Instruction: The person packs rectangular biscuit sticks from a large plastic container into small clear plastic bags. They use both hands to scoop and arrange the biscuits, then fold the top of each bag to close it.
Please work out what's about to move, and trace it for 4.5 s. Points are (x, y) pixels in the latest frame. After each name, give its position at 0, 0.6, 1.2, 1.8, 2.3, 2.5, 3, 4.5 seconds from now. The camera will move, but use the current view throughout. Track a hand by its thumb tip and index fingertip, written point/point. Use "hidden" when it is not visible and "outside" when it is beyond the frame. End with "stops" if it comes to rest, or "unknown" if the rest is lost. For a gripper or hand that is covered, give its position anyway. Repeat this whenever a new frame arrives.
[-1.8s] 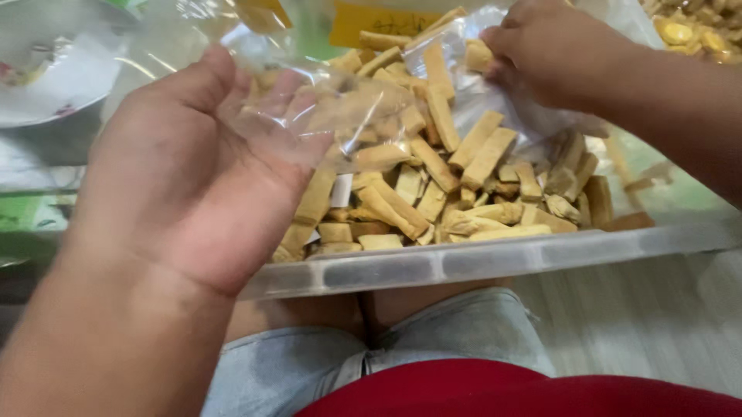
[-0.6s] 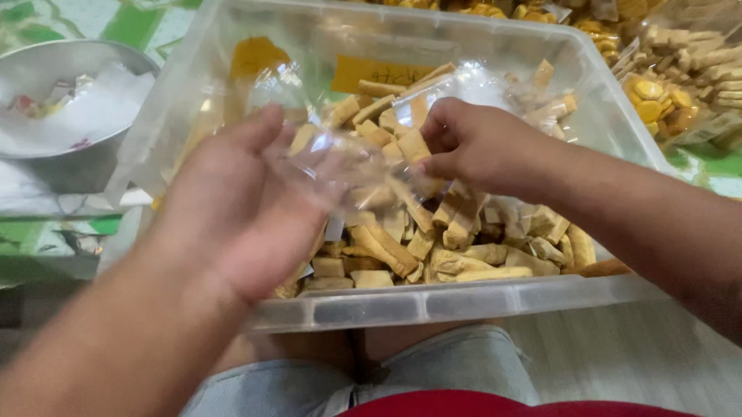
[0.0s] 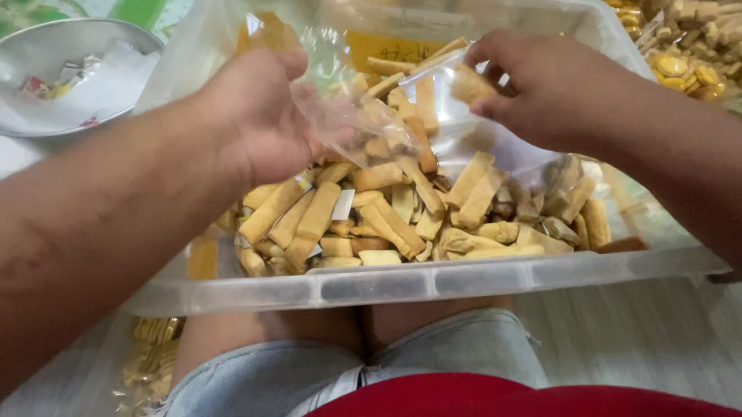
small clear plastic bag: (342, 98) (367, 92) (359, 79) (381, 79) (387, 66) (399, 61) (416, 88) (361, 13)
bunch of pale biscuit sticks: (473, 87) (488, 103) (433, 103) (391, 94) (389, 61) (360, 55) (403, 91) (321, 40)
left hand: (294, 54)/(322, 83) (301, 58)/(347, 88) (306, 58)/(350, 58) (360, 48)/(372, 54) (359, 21)/(364, 30) (386, 44)/(403, 53) (336, 18)/(355, 78) outside
right hand: (477, 110)/(477, 77) (493, 116)/(488, 69) (457, 116)/(437, 81) (396, 124)/(389, 74) unknown

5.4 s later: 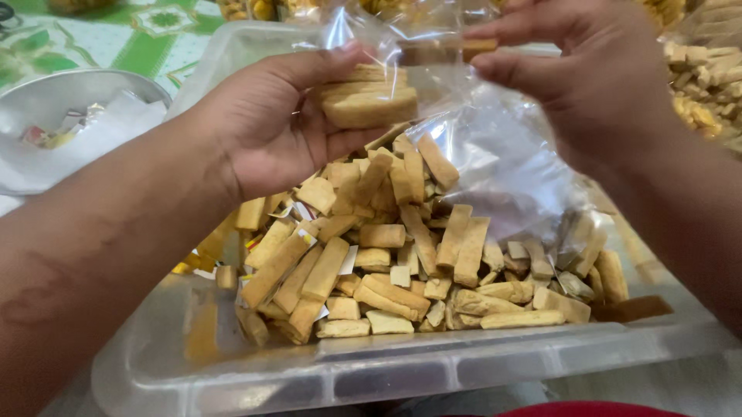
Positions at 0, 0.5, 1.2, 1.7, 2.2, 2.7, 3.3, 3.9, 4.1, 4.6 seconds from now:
small clear plastic bag: (394, 70) (401, 79) (395, 111) (386, 92) (362, 112) (364, 95) (389, 107) (389, 116) (385, 124) (387, 115)
bunch of pale biscuit sticks: (369, 100) (374, 111) (365, 136) (354, 126) (340, 138) (339, 126) (365, 139) (372, 155) (365, 164) (359, 148)
browned biscuit stick: (446, 50) (426, 50) (383, 97) (380, 89) (352, 104) (345, 90) (374, 105) (381, 119) (376, 128) (373, 112)
pale biscuit stick: (437, 160) (437, 160) (437, 160) (437, 160) (440, 160) (516, 49) (442, 70) (383, 98) (383, 108) (376, 91)
left hand: (349, 47)/(367, 65) (357, 50)/(380, 81) (374, 76)/(399, 89) (363, 69)/(375, 85) (331, 65)/(357, 93) (314, 57)/(343, 89) (355, 78)/(374, 99) (374, 89)/(394, 112) (372, 92)/(391, 110) (363, 75)/(383, 95)
right hand: (486, 54)/(486, 44) (471, 41)/(469, 47) (425, 138)/(392, 88) (441, 113)/(434, 86) (440, 175)/(450, 164) (533, 27)/(513, 35) (476, 84)/(472, 75) (424, 116)/(411, 107) (426, 124)/(408, 106) (430, 141)/(427, 129)

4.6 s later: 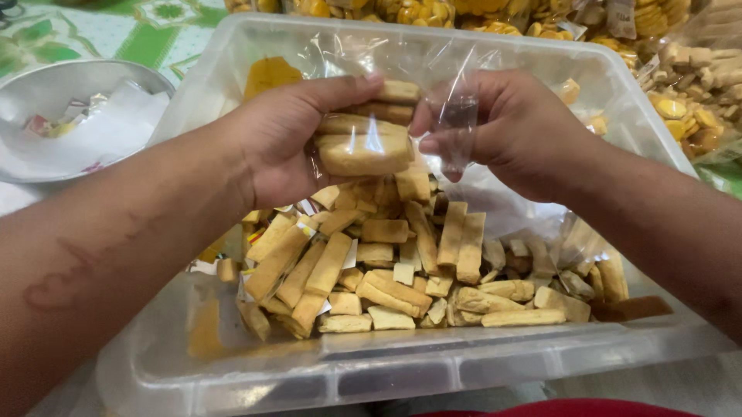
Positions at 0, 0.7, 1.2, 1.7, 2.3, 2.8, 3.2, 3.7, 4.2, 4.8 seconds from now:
small clear plastic bag: (394, 116) (369, 97) (373, 100) (382, 104) (397, 130) (397, 129) (387, 129) (374, 113) (374, 107) (390, 138)
bunch of pale biscuit sticks: (365, 147) (345, 127) (354, 130) (358, 140) (373, 167) (372, 168) (363, 165) (358, 148) (359, 137) (372, 177)
browned biscuit stick: (380, 112) (345, 89) (350, 92) (355, 102) (378, 132) (378, 134) (362, 130) (353, 114) (356, 99) (378, 142)
pale biscuit stick: (388, 91) (353, 72) (359, 72) (365, 83) (398, 115) (386, 115) (372, 111) (363, 96) (357, 86) (381, 108)
pale biscuit stick: hidden (431, 188) (477, 92) (457, 71) (395, 93) (395, 94) (379, 90) (362, 73) (352, 68) (371, 90)
golden biscuit stick: hidden hidden (447, 199) (447, 199) (447, 199) (447, 199) (447, 199) (469, 122) (474, 63) (426, 122)
left hand: (372, 76)/(391, 95) (329, 45)/(348, 69) (336, 48)/(355, 71) (347, 59)/(365, 81) (386, 88)/(400, 107) (382, 92)/(395, 108) (373, 78)/(381, 102) (346, 57)/(358, 82) (332, 49)/(363, 83) (387, 107)/(402, 116)
right hand: (436, 142)/(433, 131) (432, 192)/(401, 177) (496, 81)/(481, 78) (487, 74)/(492, 60) (448, 106)/(434, 93) (438, 113)/(426, 94) (464, 104)/(451, 96) (479, 129)/(472, 130) (512, 47)/(507, 50) (446, 120)/(448, 110)

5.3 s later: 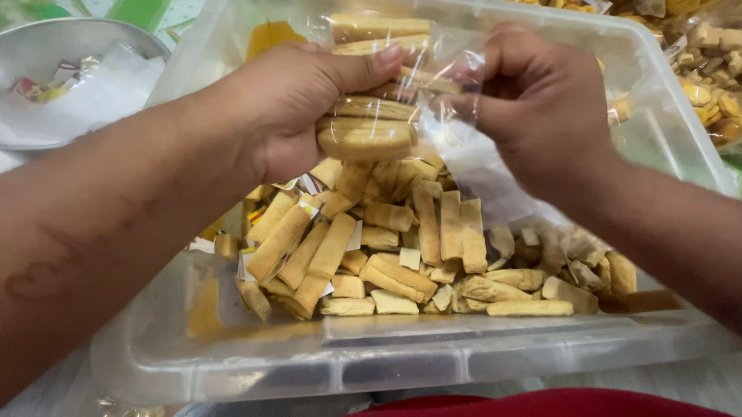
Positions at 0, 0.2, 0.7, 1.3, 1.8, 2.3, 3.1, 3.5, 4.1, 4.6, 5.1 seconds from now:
small clear plastic bag: (394, 87) (391, 88) (392, 112) (401, 121) (434, 83) (391, 89) (372, 88) (371, 90) (374, 88) (368, 79) (374, 78)
bunch of pale biscuit sticks: (368, 130) (364, 135) (365, 155) (368, 160) (397, 127) (354, 118) (347, 106) (347, 108) (345, 103) (343, 99) (345, 95)
browned biscuit stick: (385, 93) (391, 99) (396, 125) (401, 132) (406, 84) (379, 83) (364, 68) (362, 68) (355, 63) (349, 58) (353, 57)
pale biscuit stick: (377, 49) (376, 50) (385, 76) (395, 84) (412, 44) (373, 41) hidden hidden hidden hidden hidden
pale biscuit stick: (379, 27) (377, 27) (385, 52) (397, 59) (412, 25) (388, 28) hidden hidden hidden hidden hidden
golden biscuit stick: (429, 81) (426, 83) (428, 105) (424, 113) (422, 66) (394, 66) hidden hidden hidden hidden hidden
golden biscuit stick: hidden hidden hidden hidden (427, 228) (427, 228) (416, 204) (441, 140) (411, 168) (417, 153) hidden
thin flat biscuit stick: hidden hidden hidden hidden hidden hidden hidden hidden hidden (440, 123) (433, 174)
left hand: (392, 47)/(406, 63) (396, 56)/(407, 67) (407, 95)/(418, 88) (407, 100)/(420, 100) (384, 61)/(407, 71) (375, 50)/(385, 66) (357, 42)/(371, 58) (353, 36)/(369, 60) (350, 30)/(368, 56) (331, 26)/(354, 48) (329, 31)/(348, 46)
right hand: (449, 93)/(457, 94) (460, 84)/(453, 72) (446, 107)/(464, 47) (428, 108)/(413, 45) (474, 58)/(474, 34) (442, 117)/(447, 133) (446, 201)/(446, 186) (463, 130)/(457, 134) (433, 195)/(429, 161) (468, 131)/(459, 118) (453, 157)/(453, 168)

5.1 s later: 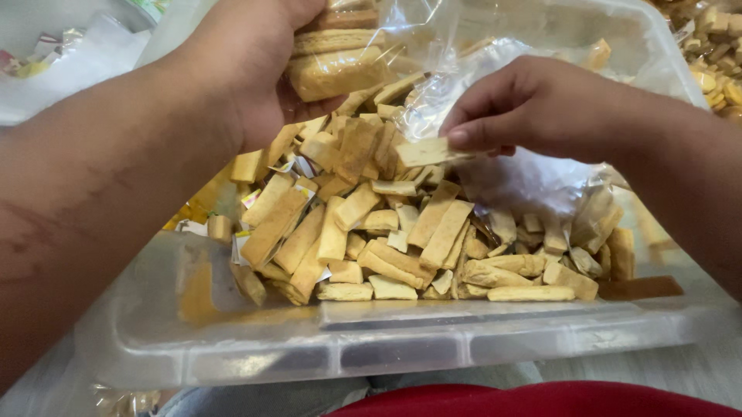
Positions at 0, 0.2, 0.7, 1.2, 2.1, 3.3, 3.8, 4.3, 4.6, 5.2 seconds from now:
small clear plastic bag: (369, 44) (366, 45) (374, 55) (384, 70) (400, 63) (373, 64) (418, 73) (441, 67) (439, 69) (433, 78)
bunch of pale biscuit sticks: (337, 64) (335, 63) (345, 81) (348, 106) (369, 105) (345, 84) (399, 104) (404, 115) (402, 114) (398, 123)
browned biscuit stick: (345, 20) (340, 17) (357, 35) (360, 67) hidden (347, 36) (418, 57) (436, 74) (433, 74) (424, 83)
pale biscuit stick: hidden hidden hidden (353, 31) (378, 27) hidden hidden (411, 20) (406, 23) (405, 32)
pale biscuit stick: hidden hidden hidden (347, 12) (370, 11) hidden hidden (395, 0) hidden hidden
golden biscuit stick: hidden hidden (366, 11) (372, 48) hidden hidden hidden hidden hidden hidden
thin flat biscuit stick: (431, 151) (467, 70) (472, 28) (429, 62) (438, 46) (373, 17) (436, 38) (440, 57) (437, 57) (433, 66)
left hand: outside/(340, 8) outside/(341, 7) outside/(358, 22) (358, 33)/(376, 52) (396, 37)/(413, 47) (342, 5)/(344, 23) (396, 40)/(410, 45) (422, 61)/(427, 27) (421, 64)/(428, 34) (410, 60)/(424, 39)
right hand: (452, 131)/(452, 144) (491, 73)/(487, 93) (512, 42)/(505, 48) (455, 83)/(447, 77) (434, 60)/(439, 56) (500, 101)/(491, 97) (501, 48)/(488, 43) (470, 75)/(481, 52) (469, 64)/(475, 47) (469, 62)/(466, 51)

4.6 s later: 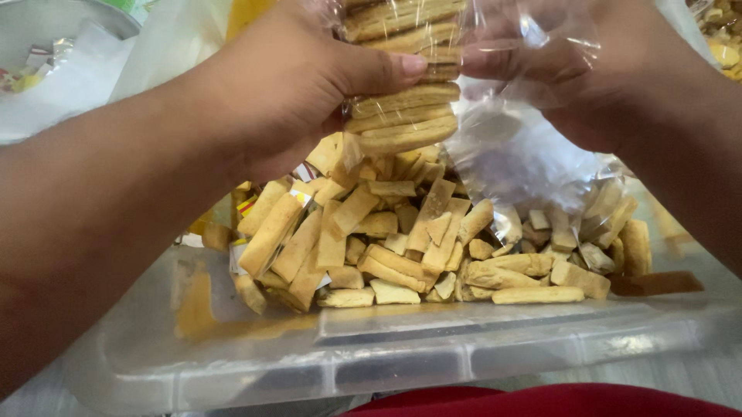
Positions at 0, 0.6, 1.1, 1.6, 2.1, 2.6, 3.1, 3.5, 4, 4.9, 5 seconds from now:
small clear plastic bag: (441, 67) (434, 78) (393, 75) (396, 71) (432, 73) (430, 86) (429, 96) (438, 86) (432, 89) (365, 117) (353, 129)
bunch of pale biscuit sticks: (402, 118) (398, 128) (361, 110) (354, 107) (393, 117) (396, 139) (393, 154) (405, 142) (395, 140) (332, 151) (324, 163)
browned biscuit stick: (435, 73) (425, 84) (376, 67) (370, 66) (423, 73) (407, 96) (418, 97) (427, 98) (416, 102) hidden hidden
pale biscuit stick: (403, 19) (402, 29) hidden hidden hidden (407, 32) (413, 54) (413, 39) (412, 40) hidden hidden
left hand: (421, 64)/(427, 29) (408, 61)/(424, 35) (372, 39)/(384, 45) (362, 33)/(369, 43) (408, 51)/(411, 51) (419, 51)/(425, 62) (442, 104)/(425, 62) (421, 63)/(438, 47) (424, 72)/(438, 56) (368, 93)/(368, 79) (368, 111)/(358, 81)
right hand: (473, 60)/(479, 40) (473, 58)/(469, 46) (466, 63)/(471, 64) (477, 98)/(483, 96) (458, 56)/(463, 40) (442, 90)/(429, 66) (439, 109)/(427, 99) (471, 99)/(446, 89) (452, 80)/(449, 93) (475, 171)/(467, 166) (489, 127)/(475, 126)

